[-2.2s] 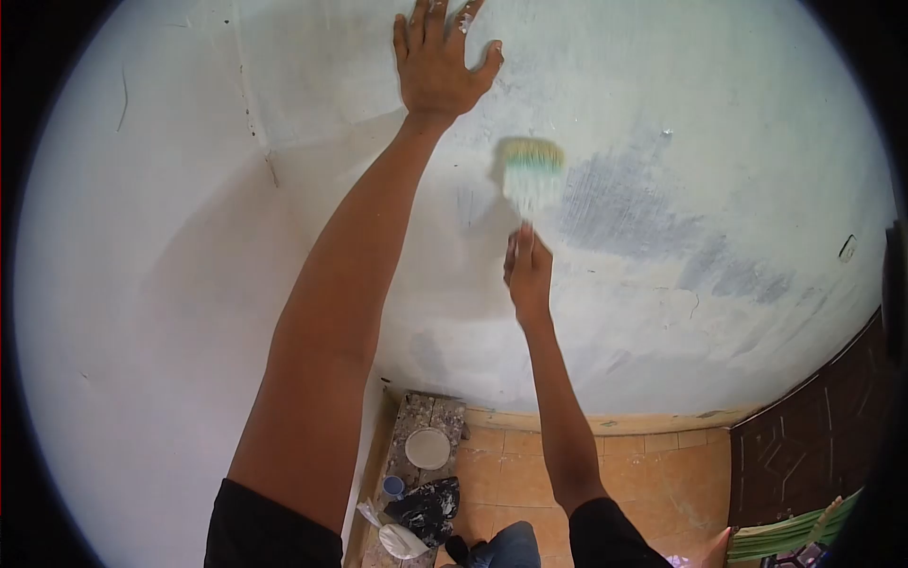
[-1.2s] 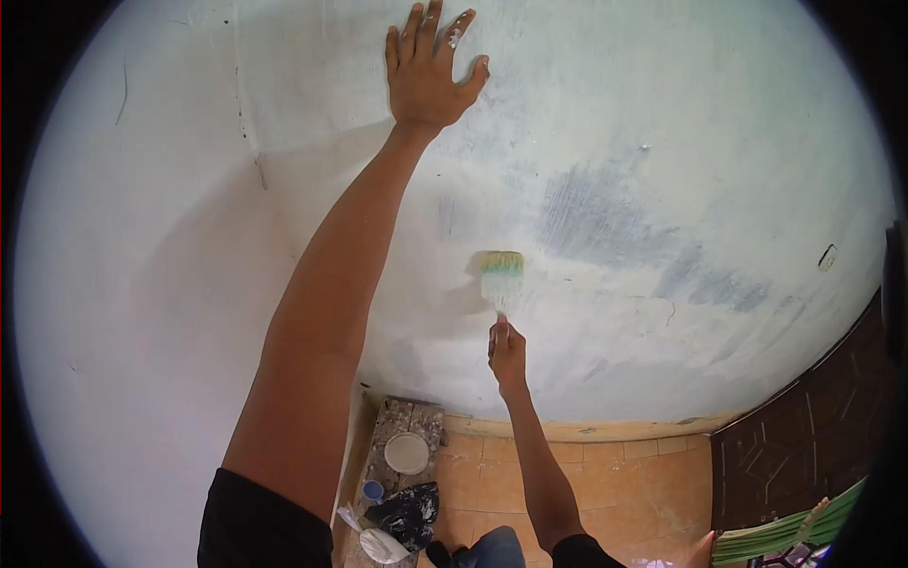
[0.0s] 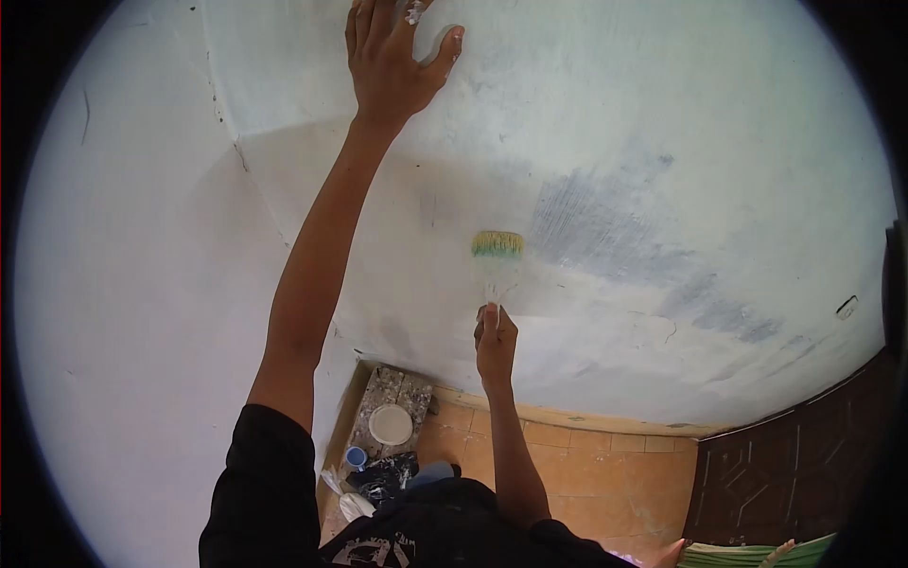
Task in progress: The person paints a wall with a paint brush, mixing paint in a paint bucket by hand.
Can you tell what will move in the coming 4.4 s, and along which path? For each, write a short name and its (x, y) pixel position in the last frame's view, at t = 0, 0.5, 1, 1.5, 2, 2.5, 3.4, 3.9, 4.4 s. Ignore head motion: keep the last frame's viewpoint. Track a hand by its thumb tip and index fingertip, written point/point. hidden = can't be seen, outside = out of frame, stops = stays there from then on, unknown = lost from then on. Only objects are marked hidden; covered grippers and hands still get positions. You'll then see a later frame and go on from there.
wide paint brush with yellow-green bristles: (495, 273) (502, 251) (511, 230) (510, 243) (522, 230) (517, 223) (526, 210) (542, 218) (537, 239)
left hand: (450, 22)/outside outside outside outside outside/(410, 26) outside/(414, 22) outside/(413, 31) outside/(441, 15) (430, 109)/(422, 96)
right hand: (492, 300)/(478, 319) (498, 289)/(488, 311) (508, 262)/(495, 288) (505, 265)/(489, 288) (512, 256)/(494, 277) (511, 242)/(496, 266) (522, 230)/(504, 261) (538, 243)/(522, 274) (530, 274)/(514, 303)

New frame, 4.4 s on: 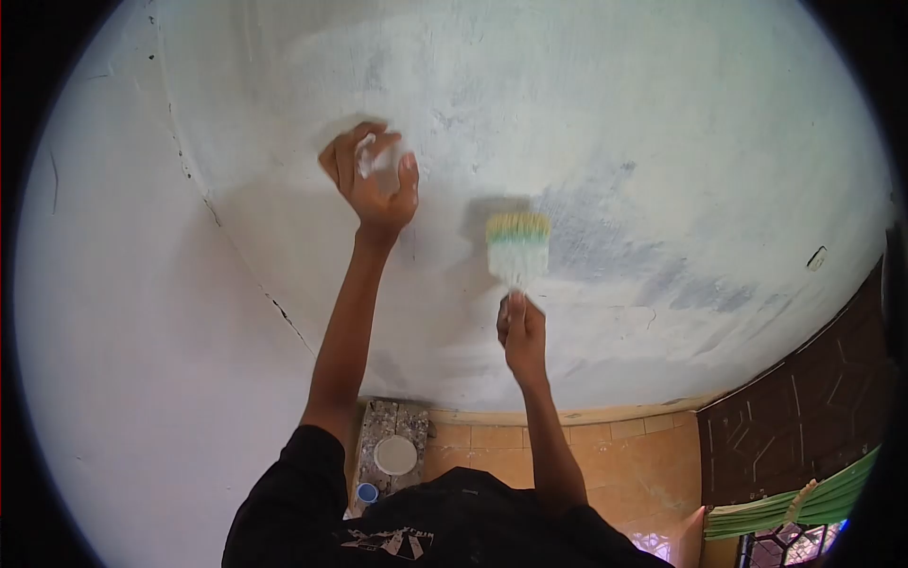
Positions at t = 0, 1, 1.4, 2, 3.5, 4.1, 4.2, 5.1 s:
wide paint brush with yellow-green bristles: (518, 258) (472, 296) (477, 256) (484, 281) (545, 251) (563, 253) (601, 206) (534, 279)
left hand: (407, 151)/(397, 138) (404, 182)/(398, 155) (403, 183)/(402, 154) (401, 182)/(401, 156) (417, 192)/(399, 154) stops
right hand: (517, 293)/(505, 321) (473, 318)/(466, 341) (475, 285)/(468, 312) (487, 309)/(478, 335) (546, 280)/(532, 311) (570, 279)/(555, 313) (602, 248)/(582, 282) (535, 309)/(522, 336)

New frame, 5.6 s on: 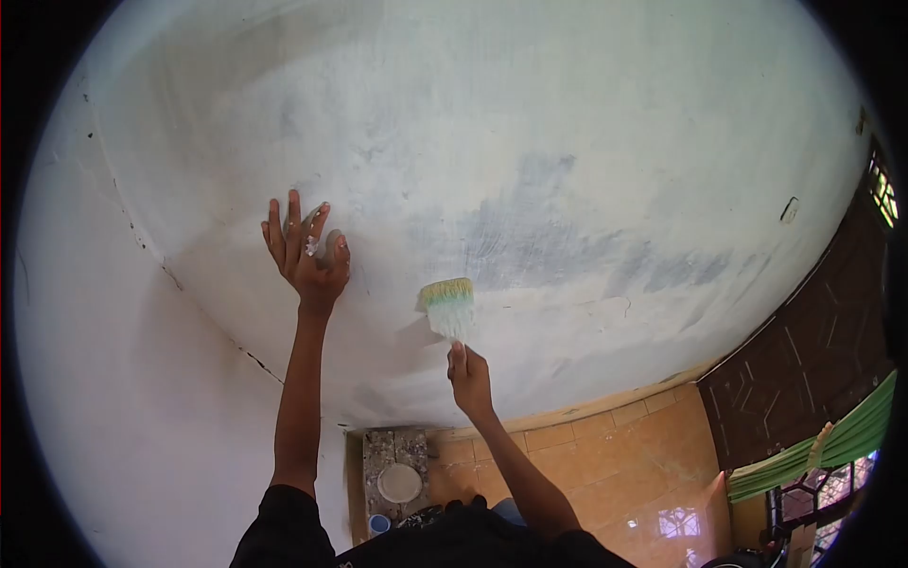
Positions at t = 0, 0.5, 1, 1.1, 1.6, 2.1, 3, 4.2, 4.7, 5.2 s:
wide paint brush with yellow-green bristles: (451, 315) (426, 310) (447, 318) (451, 339) (473, 277) (465, 287) (514, 238) (605, 277) (596, 272) (608, 267)
left hand: (338, 231)/(325, 204) (332, 234)/(326, 209) (334, 231)/(328, 207) (334, 232)/(327, 207) (336, 231)/(328, 208) (335, 231)/(328, 208) (334, 229)/(326, 207) (529, 364)/(519, 345) (547, 372)/(534, 355) (557, 379)/(551, 368)
right hand: (457, 340)/(453, 369) (432, 335)/(432, 363) (454, 340)/(455, 370) (457, 361)/(457, 386) (476, 321)/(479, 324) (456, 326)/(458, 345) (521, 290)/(508, 316) (612, 307)/(600, 327) (605, 302)/(593, 324) (617, 297)/(611, 318)

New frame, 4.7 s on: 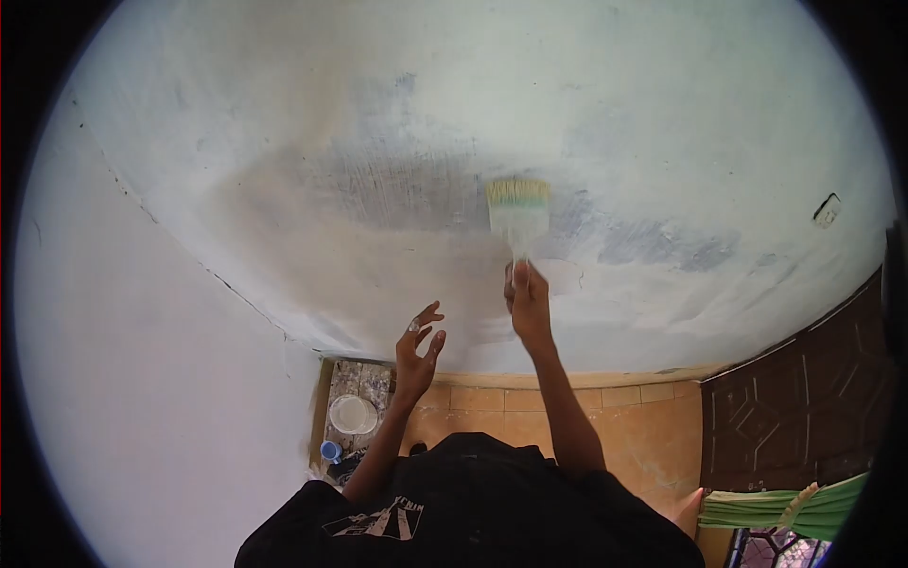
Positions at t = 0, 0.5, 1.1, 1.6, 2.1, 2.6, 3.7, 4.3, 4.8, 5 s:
wide paint brush with yellow-green bristles: (519, 223) (536, 219) (514, 249) (475, 229) (467, 221) (442, 222) (417, 215) (418, 242) (400, 245) (408, 301)
left hand: (443, 330)/(437, 307) (456, 340)/(455, 326) (455, 351)/(455, 336) (407, 345)/(409, 332) (371, 326)/(371, 310) (355, 309)/(322, 269) (359, 324)/(343, 288) (357, 316)/(341, 282) (347, 322)/(345, 308) (347, 317)/(345, 302)
right hand: (521, 261)/(509, 286) (540, 257)/(535, 284) (514, 283)/(502, 302) (473, 260)/(468, 284) (462, 255)/(456, 282) (436, 257)/(423, 280) (416, 253)/(409, 281) (414, 272)/(409, 298) (397, 272)/(396, 296) (409, 321)/(407, 342)

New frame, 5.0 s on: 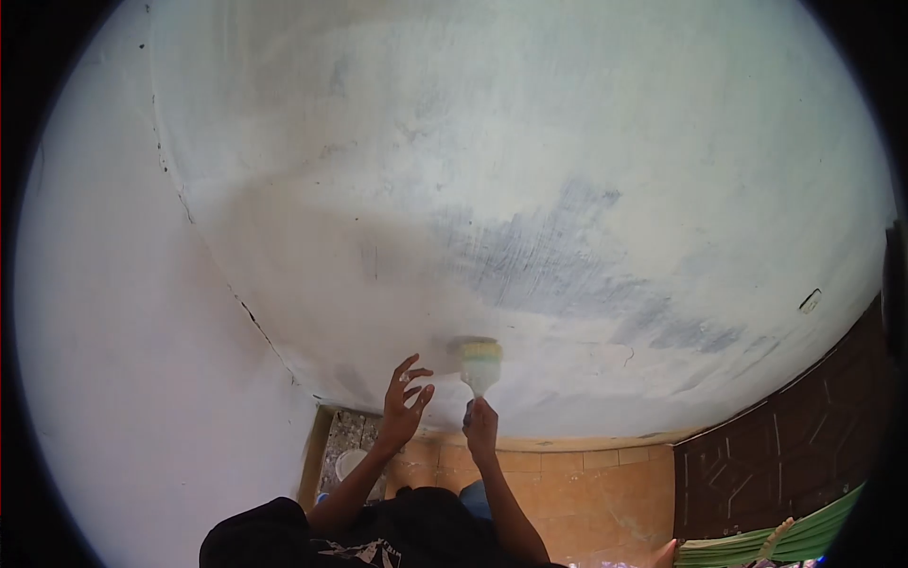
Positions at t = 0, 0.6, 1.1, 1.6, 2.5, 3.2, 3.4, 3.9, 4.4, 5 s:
wide paint brush with yellow-green bristles: (480, 371) (515, 369) (529, 374) (580, 372) (593, 383) (638, 366) (622, 373) (622, 368) (620, 367) (587, 382)
left hand: (432, 385)/(430, 369) (441, 400)/(443, 389) (469, 408)/(474, 398) (534, 389)/(536, 384) (568, 400)/(565, 395) (591, 396)/(587, 391) (591, 399)/(587, 393) (597, 391)/(594, 385) (594, 397)/(591, 391) (578, 402)/(576, 397)
right hand: (482, 390)/(473, 409) (516, 398)/(503, 416) (537, 399)/(523, 416) (585, 397)/(573, 414) (600, 404)/(589, 418) (642, 385)/(628, 402) (627, 390)/(614, 405) (625, 387)/(614, 402) (626, 386)/(613, 400) (594, 402)/(585, 417)

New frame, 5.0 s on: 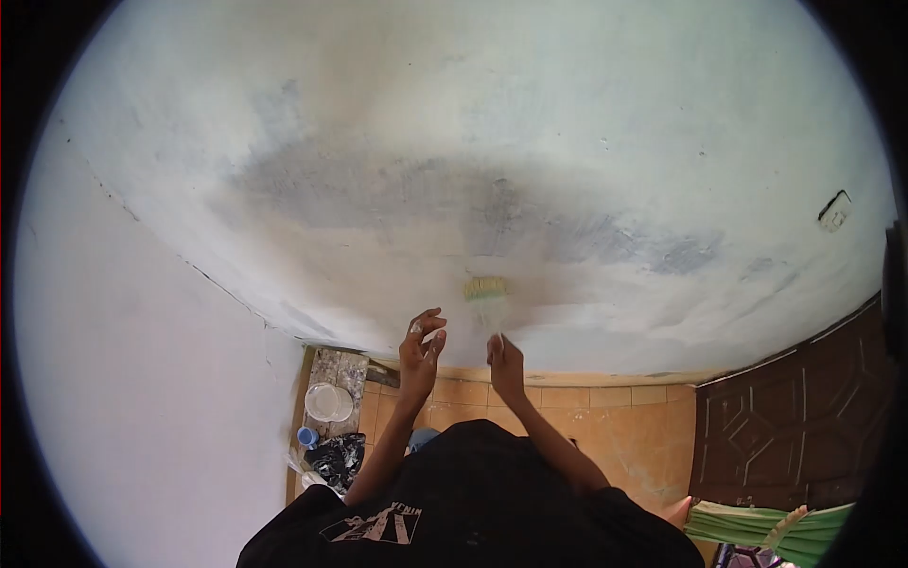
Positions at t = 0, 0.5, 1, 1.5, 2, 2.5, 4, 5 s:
wide paint brush with yellow-green bristles: (490, 307) (487, 298) (490, 292) (534, 294) (564, 285) (562, 304) (611, 314) (635, 309)
left hand: (443, 331)/(445, 325) (435, 334)/(436, 325) (440, 343)/(441, 334) (452, 341)/(453, 333) (453, 348)/(454, 337) (451, 359)/(453, 349) (544, 349)/(547, 341) (568, 346)/(569, 340)
right hand: (496, 333)/(492, 351) (495, 329)/(492, 349) (500, 325)/(497, 346) (537, 325)/(527, 351) (561, 320)/(543, 344) (555, 337)/(539, 360) (615, 340)/(603, 360) (638, 338)/(624, 358)

